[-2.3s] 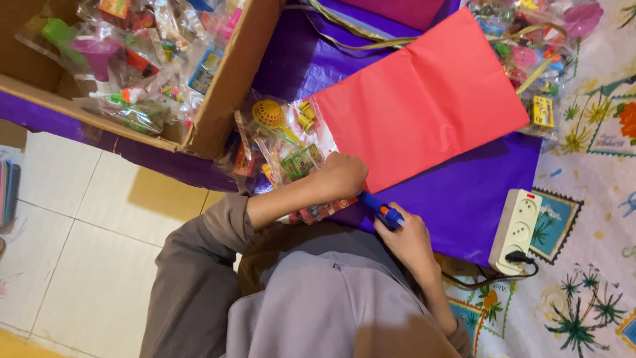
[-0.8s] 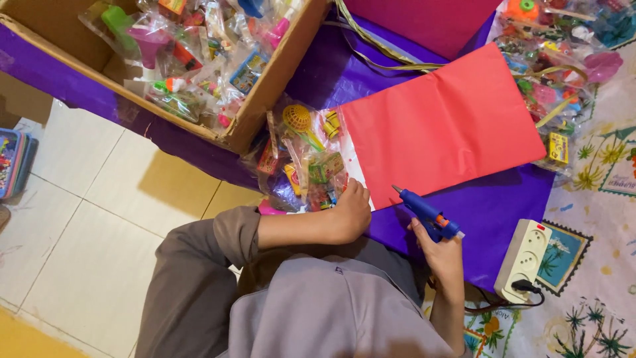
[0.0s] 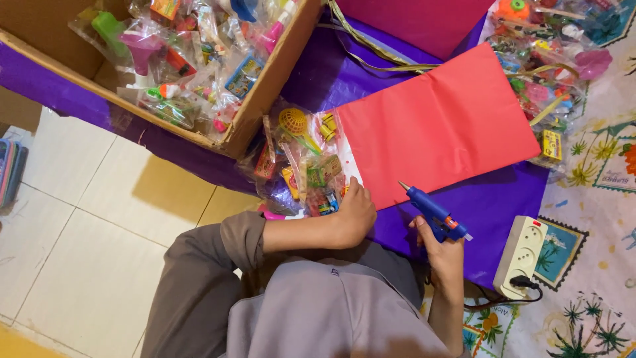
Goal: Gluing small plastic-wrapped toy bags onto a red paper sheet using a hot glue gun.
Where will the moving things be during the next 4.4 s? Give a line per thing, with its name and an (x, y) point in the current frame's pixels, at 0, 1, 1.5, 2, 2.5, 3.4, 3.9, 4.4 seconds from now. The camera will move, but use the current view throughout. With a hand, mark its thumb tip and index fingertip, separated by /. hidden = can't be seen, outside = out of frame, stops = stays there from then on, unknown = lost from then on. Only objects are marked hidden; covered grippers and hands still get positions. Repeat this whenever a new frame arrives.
blue hot glue gun: (435, 213) (450, 223) (441, 234) (411, 237) (401, 227) stops
clear bag with green and orange toy: (340, 189) (344, 194) (338, 208) (333, 221) (334, 220) (334, 221) hidden hidden
right hand: (418, 216)/(413, 223) (431, 225)/(430, 225) (427, 238)/(423, 240) (401, 244)/(408, 247) (394, 233)/(403, 236) (394, 237)/(407, 243) (396, 240)/(408, 245) (394, 242)/(406, 241)

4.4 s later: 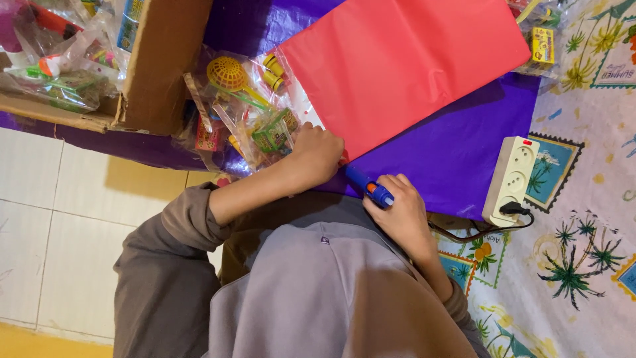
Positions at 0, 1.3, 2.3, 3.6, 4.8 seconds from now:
blue hot glue gun: (369, 186) (368, 189) (401, 178) (413, 173) (374, 202)
left hand: (332, 161)/(329, 152) (330, 161)/(331, 154) (334, 174)/(330, 163) (336, 170)/(333, 161) (327, 160)/(334, 158)
right hand: (365, 199)/(377, 196) (367, 202)/(379, 200) (388, 191)/(396, 191) (406, 198)/(423, 170) (374, 220)/(374, 198)

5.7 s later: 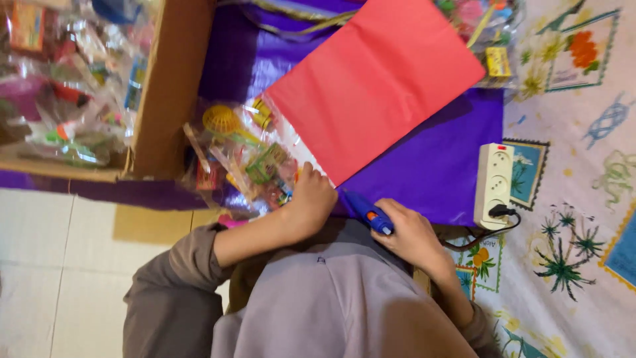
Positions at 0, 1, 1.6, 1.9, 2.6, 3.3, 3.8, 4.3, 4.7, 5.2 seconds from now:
blue hot glue gun: (368, 212) (415, 162) stops
clear bag with green and orange toy: (295, 181) hidden hidden hidden hidden hidden hidden (294, 204) hidden hidden
left hand: (322, 192)/(325, 193) (335, 186)/(319, 179) (321, 180)/(316, 173) (325, 186)/(319, 176) (326, 185)/(315, 174) (322, 195)/(319, 179) (315, 185)/(311, 177) (297, 180)/(294, 173) (311, 190)/(305, 186) (311, 192)/(310, 190)
right hand: (374, 235)/(376, 210) (376, 185)/(381, 165) (344, 204)/(334, 176) (335, 205)/(339, 188) (333, 201)/(330, 182) (336, 208)/(332, 195) (328, 200)/(329, 196) (326, 201)/(314, 187) (324, 205)/(324, 201) (332, 214)/(324, 200)

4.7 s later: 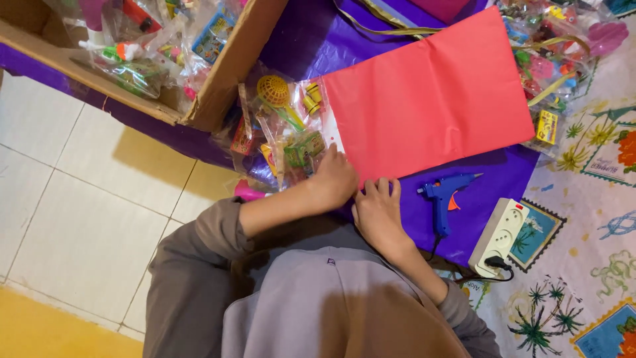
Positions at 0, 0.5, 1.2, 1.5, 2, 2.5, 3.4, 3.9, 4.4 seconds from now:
left hand: (348, 182)/(343, 176) (349, 185)/(347, 181) (347, 168)/(340, 160) (348, 166)/(338, 157) (354, 169)/(339, 154) (362, 180)/(348, 168) (352, 174)/(338, 166) (351, 175)/(340, 165) (351, 174)/(344, 164)
right hand: (359, 202)/(360, 198) (364, 213)/(360, 196) (362, 195)/(357, 175) (369, 197)/(361, 174) (372, 203)/(366, 180) (372, 192)/(367, 184) (372, 199)/(363, 184) (374, 202)/(366, 192) (371, 208)/(364, 194)

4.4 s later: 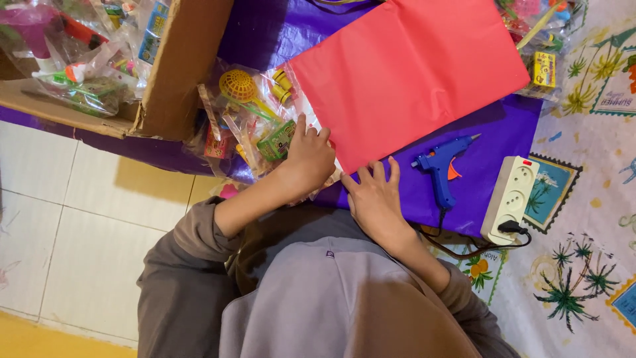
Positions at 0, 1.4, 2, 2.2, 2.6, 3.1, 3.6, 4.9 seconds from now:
left hand: (330, 161)/(322, 152) (325, 157)/(317, 146) (324, 156)/(317, 148) (321, 157)/(315, 148) (303, 132)/(307, 116) (297, 135)/(293, 128) (299, 139)/(297, 132) (296, 140)/(297, 133)
right hand: (353, 191)/(344, 178) (349, 190)/(336, 169) (345, 192)/(339, 179) (350, 191)/(341, 181) (336, 165)/(330, 147) (332, 165)/(321, 149) (334, 175)/(319, 154) (334, 176)/(320, 153)

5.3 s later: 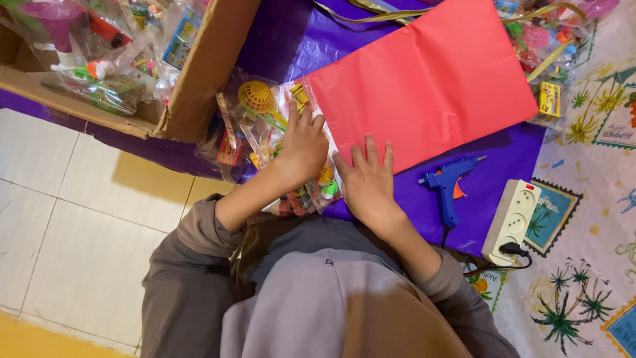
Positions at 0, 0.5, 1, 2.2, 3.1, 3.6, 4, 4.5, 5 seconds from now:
clear bag with blue toy box: (181, 39) (181, 39) (181, 39) (181, 39) (181, 39) (172, 79) (167, 72) stops
clear bag with small peach toy: hidden hidden hidden hidden hidden hidden hidden (163, 44) outside
left hand: (314, 150)/(316, 141) (318, 148)/(317, 140) (316, 148)/(317, 140) (326, 141)/(322, 140) (110, 47)/(121, 72) (81, 52)/(109, 97) (74, 63)/(110, 95) (65, 56)/(109, 83) (85, 71)/(113, 88)
right hand: (347, 176)/(336, 155) (351, 185)/(339, 161) (344, 170)/(336, 149) (339, 164)/(340, 145) (246, 47)/(227, 24) (200, 78)/(180, 68) (163, 24)/(164, 28) (172, 59)/(184, 64) outside

